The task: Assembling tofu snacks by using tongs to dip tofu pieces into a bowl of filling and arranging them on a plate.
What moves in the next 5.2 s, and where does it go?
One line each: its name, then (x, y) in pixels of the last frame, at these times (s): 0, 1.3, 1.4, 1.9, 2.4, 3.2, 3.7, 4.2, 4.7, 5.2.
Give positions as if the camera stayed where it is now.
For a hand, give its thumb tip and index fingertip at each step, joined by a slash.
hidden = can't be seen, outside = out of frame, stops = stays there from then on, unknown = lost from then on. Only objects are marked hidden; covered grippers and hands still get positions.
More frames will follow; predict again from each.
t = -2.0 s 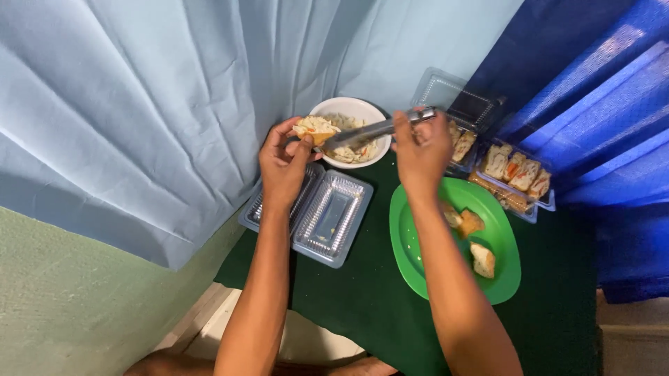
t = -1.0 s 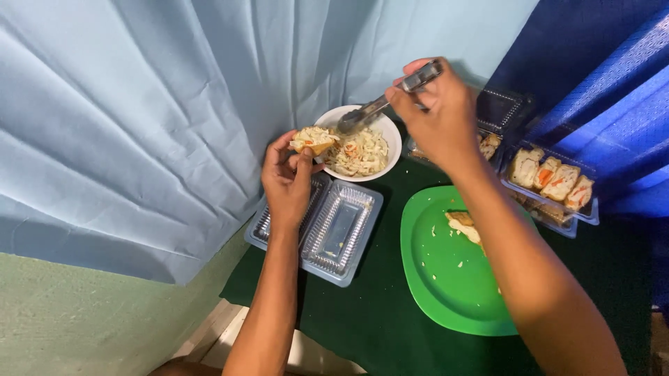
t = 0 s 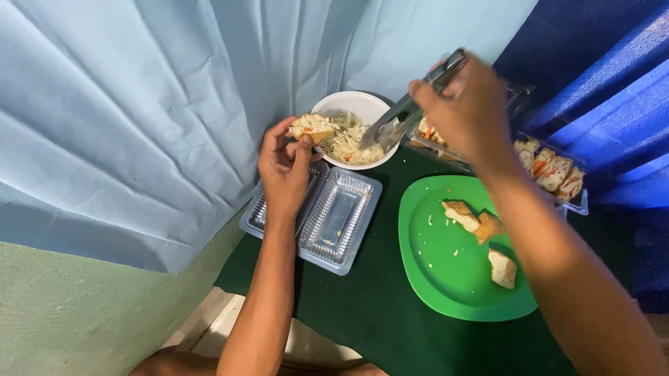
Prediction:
metal tongs: (412, 102) (403, 111) (408, 109) (405, 115) (413, 106) (435, 98) (420, 95) (408, 92) (403, 101) (429, 89)
right hand: (417, 87)/(434, 83) (409, 112)/(427, 86) (412, 109)/(427, 87) (404, 110)/(419, 90) (421, 113)/(436, 93) (441, 92)/(463, 75) (421, 85)/(446, 68) (410, 89)/(434, 65) (403, 94)/(423, 77) (463, 79)/(484, 58)

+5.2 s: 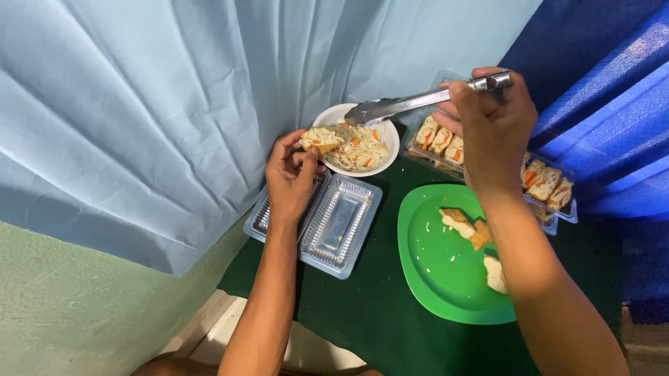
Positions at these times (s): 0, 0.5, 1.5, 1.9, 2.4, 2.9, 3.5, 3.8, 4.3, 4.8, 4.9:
metal tongs: (426, 99) (417, 101) (432, 111) (418, 98) (424, 106) (407, 119) (402, 128) (411, 121) (398, 143) (382, 146) (383, 154)
stuffed fried tofu piece: (320, 140) (323, 142) (320, 142) (322, 143) (323, 144) (327, 149) (331, 153) (331, 151) (334, 145) (333, 179) (332, 190)
left hand: (315, 151)/(305, 132) (317, 153)/(307, 133) (314, 150)/(305, 132) (317, 152)/(308, 133) (318, 153)/(309, 132) (321, 157)/(315, 135) (323, 160)/(321, 137) (323, 159)/(319, 137) (324, 154)/(320, 132) (324, 187)/(319, 164) (321, 197)/(319, 175)
right hand: (458, 91)/(477, 73) (451, 91)/(469, 77) (475, 95)/(487, 88) (464, 80)/(473, 75) (465, 84)/(476, 80) (441, 98)/(454, 94) (437, 107)/(450, 111) (453, 103)/(460, 108) (412, 147)/(436, 139) (398, 169)/(418, 154) (407, 169)/(426, 157)

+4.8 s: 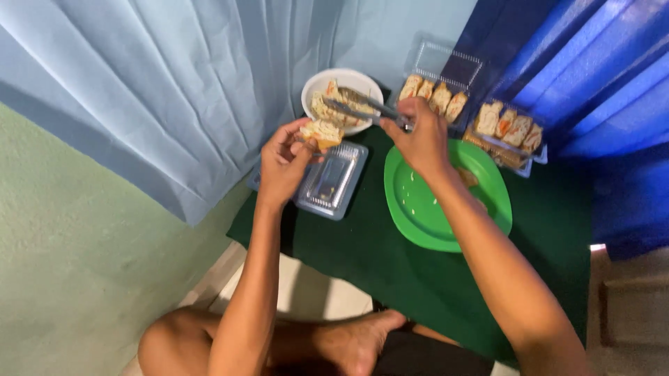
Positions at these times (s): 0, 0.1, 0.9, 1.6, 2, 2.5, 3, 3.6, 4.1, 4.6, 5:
stuffed fried tofu piece: (321, 135) (320, 144) (323, 148) (328, 160) (331, 164) stops
fried tofu wedge: (436, 172) (436, 172) (436, 172) (436, 172) (436, 172) (436, 172) (436, 172) (436, 172) (439, 172) (440, 158) (406, 175)
pale fried tofu piece: (471, 212) (471, 212) (471, 212) (471, 212) (471, 212) (471, 212) (471, 212) (456, 198) (425, 173) (424, 171) hidden
left hand: (312, 141)/(308, 121) (310, 149)/(308, 130) (316, 158)/(313, 136) (319, 168)/(318, 150) (321, 171)/(320, 149) (320, 174)/(319, 146) (367, 210)/(356, 189) (383, 198)/(382, 189) (408, 167)/(416, 154) (408, 165)/(410, 147) (408, 178)/(406, 159)
right hand: (382, 125)/(399, 110) (388, 122)/(404, 109) (353, 201)/(348, 201) (347, 177)/(350, 155) (343, 177)/(347, 156) (344, 177)/(346, 156) (392, 163)/(396, 143) (453, 197)/(450, 185) (445, 168)/(446, 159) (447, 162)/(454, 152) (409, 183)/(418, 160)

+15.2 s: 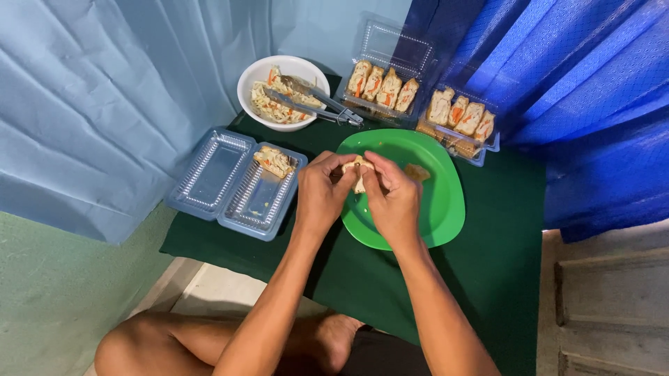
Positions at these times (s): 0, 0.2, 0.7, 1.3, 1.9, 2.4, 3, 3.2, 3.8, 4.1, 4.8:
fried tofu wedge: (359, 173) (358, 173) (361, 177) (364, 176) (369, 176) (367, 173) (355, 169) (355, 170) (366, 170) (360, 170) (348, 165)
left hand: (355, 170)/(356, 160) (354, 172)/(356, 162) (354, 177)/(358, 164) (355, 174)/(359, 161) (372, 207)/(369, 143) (375, 199)/(367, 148) (367, 186)/(355, 144) (366, 186)/(356, 148) (366, 182)/(358, 153) (358, 173)/(353, 162) (346, 167)/(345, 155)
right hand: (365, 171)/(364, 152) (364, 176)/(365, 153) (365, 175)/(365, 160) (373, 171)/(373, 159) (373, 173)/(381, 159) (373, 173)/(379, 162) (376, 180)/(353, 170) (377, 177)/(355, 167) (372, 171)/(383, 149) (366, 171)/(379, 148) (352, 173)/(356, 154)

